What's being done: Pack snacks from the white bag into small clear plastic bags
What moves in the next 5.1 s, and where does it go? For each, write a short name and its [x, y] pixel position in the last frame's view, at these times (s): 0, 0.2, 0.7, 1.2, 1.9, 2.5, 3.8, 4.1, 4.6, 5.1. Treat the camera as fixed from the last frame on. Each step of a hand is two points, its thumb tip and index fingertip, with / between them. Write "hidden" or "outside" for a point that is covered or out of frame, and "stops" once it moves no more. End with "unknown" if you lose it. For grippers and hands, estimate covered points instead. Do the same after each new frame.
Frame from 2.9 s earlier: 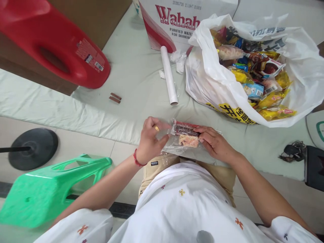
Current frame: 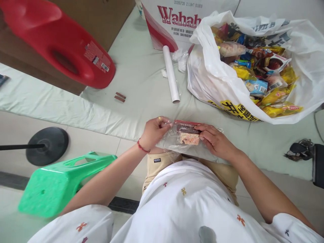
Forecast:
snack bundle in clear cling film: [188, 133] [187, 133] [190, 131] [191, 132] [191, 131] [187, 131] [193, 130] [194, 130] [195, 128] [192, 130]
left hand: [172, 124]/[168, 125] [163, 131]/[159, 134] [189, 149]/[200, 141] [185, 160]/[192, 143] [182, 155]/[184, 151] [173, 141]/[172, 147] [195, 136]/[205, 133] [196, 130]/[196, 129] [197, 129]/[199, 128] [191, 134]/[196, 133]
right hand: [203, 138]/[198, 141] [203, 139]/[198, 141] [201, 139]/[196, 140] [206, 132]/[204, 134] [205, 129]/[206, 135] [204, 131]/[205, 134] [204, 130]/[212, 135] [208, 129]/[214, 134] [221, 127]/[220, 125] [225, 130]/[224, 132]

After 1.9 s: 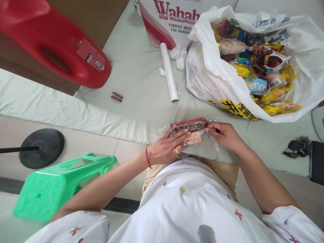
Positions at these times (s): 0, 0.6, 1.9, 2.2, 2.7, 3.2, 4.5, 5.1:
left hand: [183, 155]/[185, 151] [173, 142]/[172, 147] [196, 137]/[206, 133] [197, 130]/[197, 128] [197, 129]/[200, 128] [191, 134]/[196, 133] stops
right hand: [205, 129]/[207, 135] [204, 131]/[206, 134] [205, 130]/[213, 135] [208, 129]/[214, 133] [222, 127]/[220, 124] [225, 130]/[224, 132] [216, 127]/[217, 130] [220, 127]/[227, 129]

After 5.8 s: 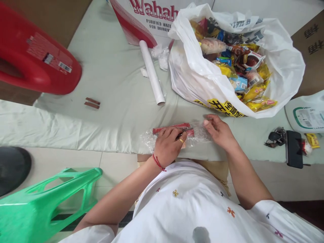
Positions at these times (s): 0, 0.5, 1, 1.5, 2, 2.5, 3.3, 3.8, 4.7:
snack bundle in clear cling film: [180, 134] [174, 133] [170, 133] [176, 134] [179, 135] [170, 138] [167, 139] [168, 140] [173, 138]
left hand: [182, 136]/[187, 134] [183, 136]/[188, 133] [180, 141]/[185, 135] [183, 136]/[189, 129] [182, 134]/[188, 126] [148, 135]/[147, 131] [149, 157]/[145, 162] [157, 151]/[155, 162] [184, 154]/[175, 135]
right hand: [200, 123]/[203, 121] [190, 126]/[195, 131] [174, 145]/[176, 136] [180, 171]/[174, 156] [185, 160]/[185, 143] [176, 158]/[171, 142] [171, 151]/[162, 140] [170, 152]/[163, 140] [182, 151]/[178, 128]

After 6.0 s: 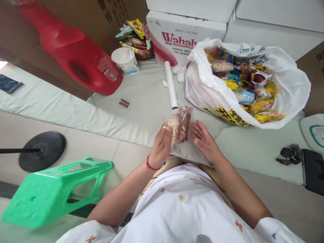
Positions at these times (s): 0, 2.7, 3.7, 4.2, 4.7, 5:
pink translucent plastic plate: [142, 53] [142, 53] [147, 81] [149, 69] outside [262, 71]
pile of colorful snack packets: [135, 37] [135, 37] [141, 67] [139, 48] [312, 35] [254, 77]
left hand: [171, 127]/[180, 124] [135, 73]/[139, 80] [151, 89]/[149, 89] [146, 86]/[144, 86] [255, 10]/[243, 38] [231, 65]/[226, 69]
right hand: [194, 140]/[193, 122] [251, 152]/[252, 148] [250, 152]/[250, 148] stops

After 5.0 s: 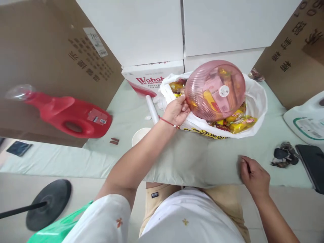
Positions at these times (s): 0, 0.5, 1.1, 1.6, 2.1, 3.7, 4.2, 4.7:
white paper cup with blue print: [140, 137] [140, 137] [144, 141] [161, 142] [149, 100] hidden hidden [251, 80]
pink translucent plastic plate: [215, 90] [252, 80] [191, 197] [187, 170] [188, 170] hidden hidden [259, 76]
pile of colorful snack packets: [215, 93] [219, 103] stops
crumpled piece of clear plastic film: [146, 142] [146, 142] [146, 142] [155, 144] hidden [120, 120] stops
left hand: [189, 92]/[184, 98] [191, 97]/[187, 104] [151, 154]/[148, 149] [155, 165]/[151, 162] [147, 103]/[143, 106] [164, 162]/[167, 164] [163, 162]/[166, 164] unknown
right hand: [242, 162]/[240, 157] [275, 167]/[272, 149] [239, 215]/[232, 215] [219, 188]/[210, 188] [217, 186]/[207, 186] unknown

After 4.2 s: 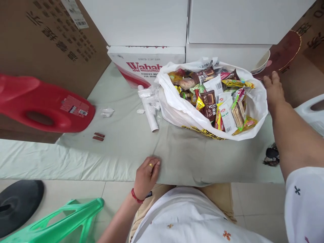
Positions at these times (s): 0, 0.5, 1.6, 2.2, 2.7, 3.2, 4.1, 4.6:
crumpled piece of clear plastic film: [107, 112] [107, 112] [189, 155] [192, 163] [192, 169] [196, 166] [195, 161] [178, 154]

